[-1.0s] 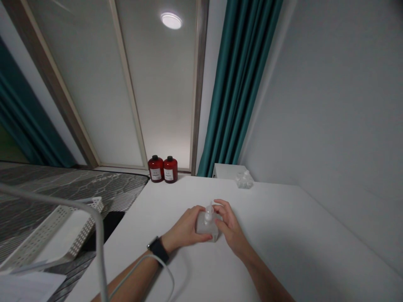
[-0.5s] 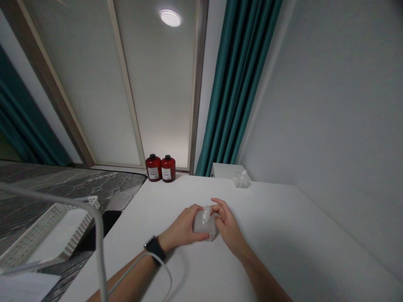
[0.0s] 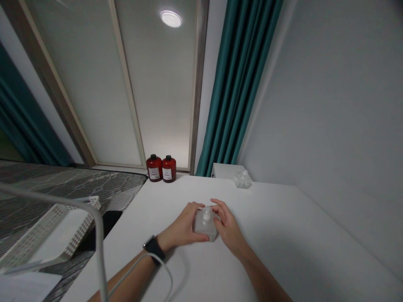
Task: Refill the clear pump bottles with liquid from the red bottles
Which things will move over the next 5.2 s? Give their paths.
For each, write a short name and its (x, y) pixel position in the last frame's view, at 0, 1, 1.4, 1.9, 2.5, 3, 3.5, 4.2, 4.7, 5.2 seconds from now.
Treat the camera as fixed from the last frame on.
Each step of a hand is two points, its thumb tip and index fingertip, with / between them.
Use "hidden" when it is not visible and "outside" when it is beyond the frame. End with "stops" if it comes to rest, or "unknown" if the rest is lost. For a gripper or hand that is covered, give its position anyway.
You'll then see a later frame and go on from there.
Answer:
clear square pump bottle: (206, 223) (206, 224) (207, 223) (206, 223) (206, 224) (205, 224) (204, 222) (206, 221) (207, 215) (205, 211)
left hand: (206, 239)/(206, 209) (198, 232)/(202, 213) (198, 232)/(202, 213) (198, 232)/(201, 213) (199, 233)/(201, 214) (200, 234)/(200, 214) (201, 234)/(200, 215) (200, 238)/(202, 212) (201, 229)/(203, 204) (200, 222)/(201, 199)
right hand: (214, 220)/(211, 201) (214, 220)/(210, 202) (212, 218)/(211, 202) (206, 222)/(207, 203) (207, 221)/(207, 204) (207, 219)/(208, 201) (203, 221)/(204, 209) (205, 231)/(207, 202) (205, 225)/(206, 203) (205, 222)/(210, 197)

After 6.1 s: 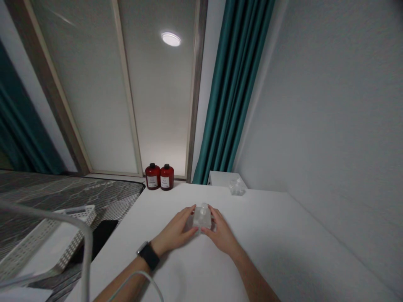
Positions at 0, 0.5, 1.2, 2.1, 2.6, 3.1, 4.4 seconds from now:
clear square pump bottle: (202, 217) (202, 217) (211, 204) (222, 183) (229, 184) (232, 184) (236, 185)
clear square pump bottle: (237, 188) (237, 188) (237, 188) (235, 189) (238, 189) (242, 188) (247, 189)
left hand: (196, 228)/(198, 206) (197, 231)/(200, 206) (206, 213)/(208, 197) (219, 192)/(219, 181) (226, 193)/(226, 182) (231, 195)/(229, 181) (232, 195)/(231, 184)
right hand: (202, 228)/(206, 205) (202, 229)/(206, 205) (225, 219)/(225, 199) (239, 197)/(242, 181) (241, 197)/(240, 182) (245, 196)/(245, 182) (248, 197)/(251, 181)

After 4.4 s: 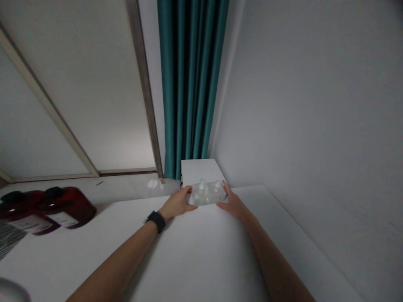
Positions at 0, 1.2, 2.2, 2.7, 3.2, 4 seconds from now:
right hand: (218, 204)/(222, 180) (217, 205)/(223, 180) (218, 204)/(219, 181) (216, 206)/(222, 180) (217, 217)/(231, 188) (160, 282)/(158, 253)

